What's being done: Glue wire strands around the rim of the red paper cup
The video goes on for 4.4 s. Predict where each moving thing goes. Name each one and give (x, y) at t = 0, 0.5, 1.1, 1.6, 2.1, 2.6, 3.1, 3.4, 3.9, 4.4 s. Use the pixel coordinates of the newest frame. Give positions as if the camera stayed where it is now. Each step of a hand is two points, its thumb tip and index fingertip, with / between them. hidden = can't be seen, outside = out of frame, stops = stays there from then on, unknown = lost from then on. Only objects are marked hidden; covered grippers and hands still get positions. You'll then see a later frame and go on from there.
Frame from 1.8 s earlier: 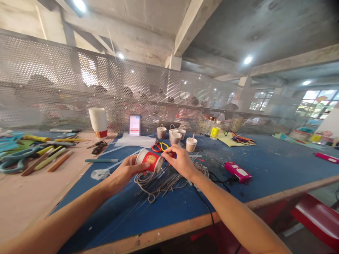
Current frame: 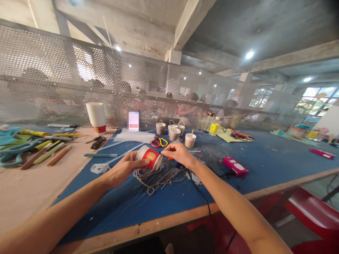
red and white paper cup: (149, 157) (149, 158) (147, 153) (149, 153) (146, 151) (140, 146) (139, 145) (135, 146) (137, 146) (138, 146)
blue hot glue gun: hidden hidden (174, 158) (174, 158) (174, 158) (174, 158) (171, 153) (170, 145) (167, 132) (167, 140)
long grey wire strand: (153, 177) (153, 178) (151, 175) (151, 174) (151, 173) (149, 171) stops
left hand: (151, 162)/(151, 162) (151, 161)/(152, 159) (150, 156)/(151, 154) (150, 156)/(153, 156) (148, 152)/(151, 153) (142, 146)/(143, 148) (140, 145)/(141, 145) (138, 143)/(138, 143) (139, 144)/(140, 144) (140, 144)/(141, 144)
right hand: (160, 153)/(163, 155) (160, 153)/(163, 155) (164, 144)/(163, 151) (160, 149)/(161, 155) (158, 150)/(159, 157) (164, 148)/(163, 149) (170, 159)/(179, 161) (170, 149)/(177, 153) (168, 142)/(169, 140) (162, 147)/(161, 147)

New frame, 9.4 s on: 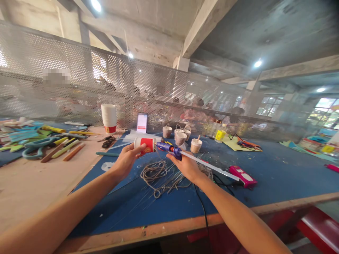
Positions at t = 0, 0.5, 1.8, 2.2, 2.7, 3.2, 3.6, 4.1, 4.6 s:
red and white paper cup: (145, 145) (145, 145) (146, 145) (147, 146) (148, 147) (152, 151) (155, 156) stops
blue hot glue gun: (172, 150) (172, 150) (178, 148) (177, 151) hidden hidden hidden hidden hidden
left hand: (149, 145)/(149, 145) (148, 144)/(149, 145) (149, 144)/(148, 147) (150, 145)/(150, 147) (152, 146)/(153, 147) (156, 151)/(157, 152) (158, 156)/(159, 159) (159, 157)/(161, 159) (159, 159)/(161, 160)
right hand: (168, 155)/(170, 154) (168, 155)/(171, 155) (176, 149)/(177, 155) (175, 153)/(181, 161) (168, 151)/(167, 154) (167, 155)/(167, 156) (167, 155)/(167, 156) (168, 153)/(169, 154) (169, 153)/(170, 153)

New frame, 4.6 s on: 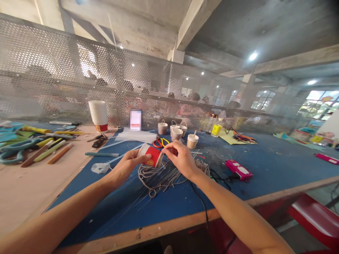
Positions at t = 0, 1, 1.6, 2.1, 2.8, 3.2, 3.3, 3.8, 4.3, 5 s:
left hand: (153, 157)/(155, 158) (153, 158)/(156, 159) (154, 159)/(155, 160) (154, 159)/(154, 159) (154, 157)/(155, 158) (150, 156)/(153, 153) (150, 154)/(152, 153) (147, 148)/(152, 147) (144, 146)/(152, 144) (153, 159)/(156, 155)

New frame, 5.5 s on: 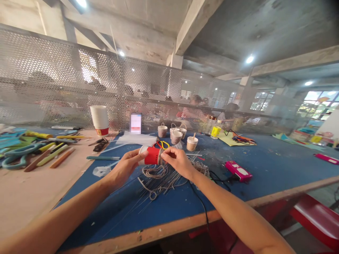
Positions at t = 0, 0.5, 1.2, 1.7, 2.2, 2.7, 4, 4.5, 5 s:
red and white paper cup: (151, 155) (153, 156) (149, 154) (141, 148) (140, 148) (139, 147) stops
blue hot glue gun: hidden (170, 155) (170, 155) (170, 155) (172, 156) (171, 147) (163, 151) stops
left hand: (151, 156)/(154, 154) (151, 154)/(153, 156) (149, 151)/(151, 152) (140, 145)/(142, 147) (138, 144)/(141, 144) (135, 142)/(138, 143) (142, 147)/(140, 146) stops
right hand: (161, 155)/(163, 159) (168, 153)/(162, 148) (168, 150)/(167, 151) (160, 160)/(163, 165) (172, 157)/(181, 164) (173, 148)/(177, 155) (160, 158)/(163, 159) stops

